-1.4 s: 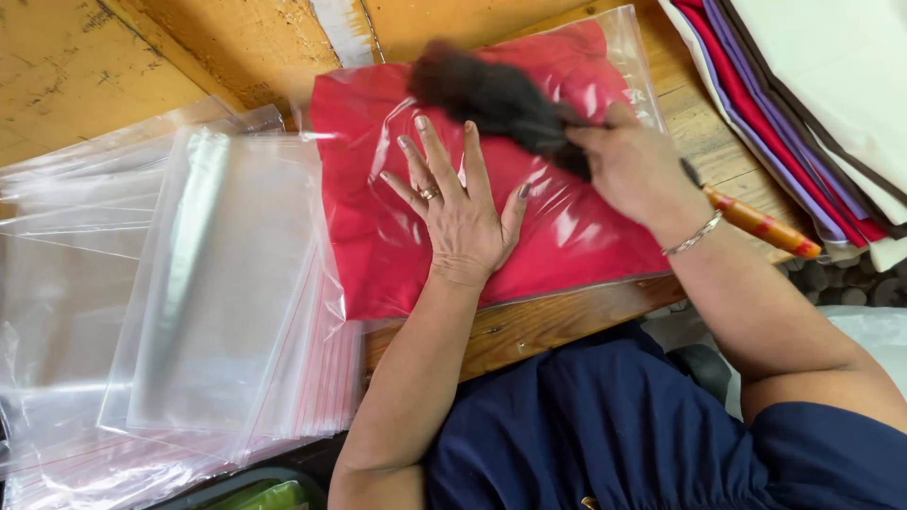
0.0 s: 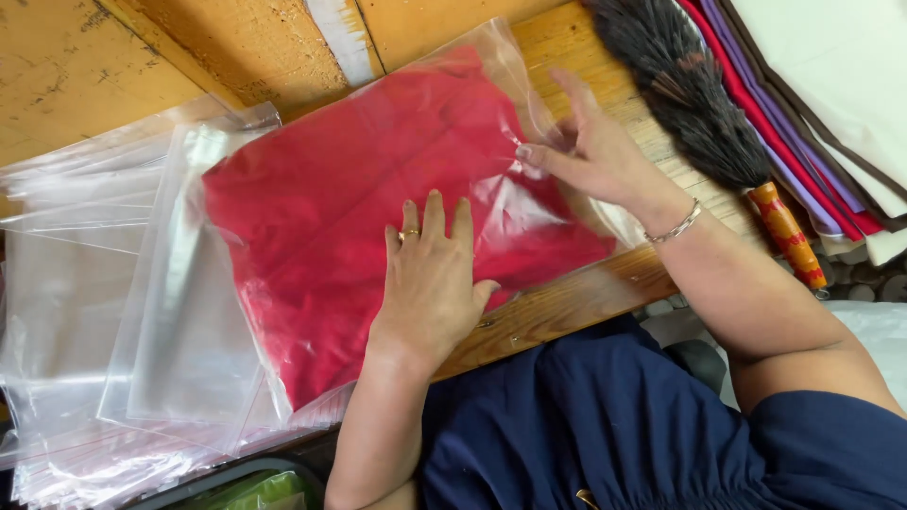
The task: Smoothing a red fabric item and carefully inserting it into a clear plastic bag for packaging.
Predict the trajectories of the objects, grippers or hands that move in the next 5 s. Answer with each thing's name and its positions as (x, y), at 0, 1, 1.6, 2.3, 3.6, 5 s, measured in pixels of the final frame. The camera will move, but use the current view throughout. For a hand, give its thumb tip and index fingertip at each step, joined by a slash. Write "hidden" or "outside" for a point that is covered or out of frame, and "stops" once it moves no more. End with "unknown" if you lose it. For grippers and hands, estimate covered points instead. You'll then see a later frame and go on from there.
left hand: (492, 286)/(460, 202) (508, 122)/(478, 67) (505, 133)/(481, 89) (505, 131)/(476, 84) (511, 131)/(474, 85) (519, 148)/(466, 89)
right hand: (520, 154)/(547, 73) (564, 123)/(514, 125) (531, 133)/(521, 144) (575, 112)/(564, 144) (575, 185)/(569, 192) (614, 231)/(616, 240)

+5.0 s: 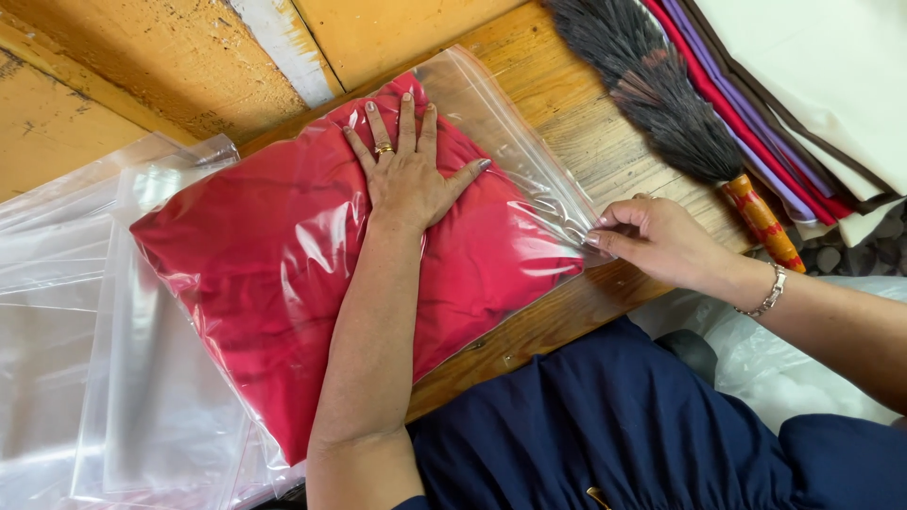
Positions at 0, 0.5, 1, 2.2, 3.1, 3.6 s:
red fabric item in clear plastic bag: (361, 255) (373, 255) (380, 263) (370, 256) (367, 262) (369, 265)
left hand: (488, 164)/(427, 105) (467, 133)/(419, 95) (466, 146)/(434, 114) (504, 118)/(481, 92) (500, 129)/(485, 89) (504, 125)/(484, 83)
right hand: (593, 240)/(595, 248) (592, 245)/(596, 241) (592, 252)/(600, 244) (596, 270)/(602, 261) (621, 285)/(634, 296) (626, 280)/(635, 256)

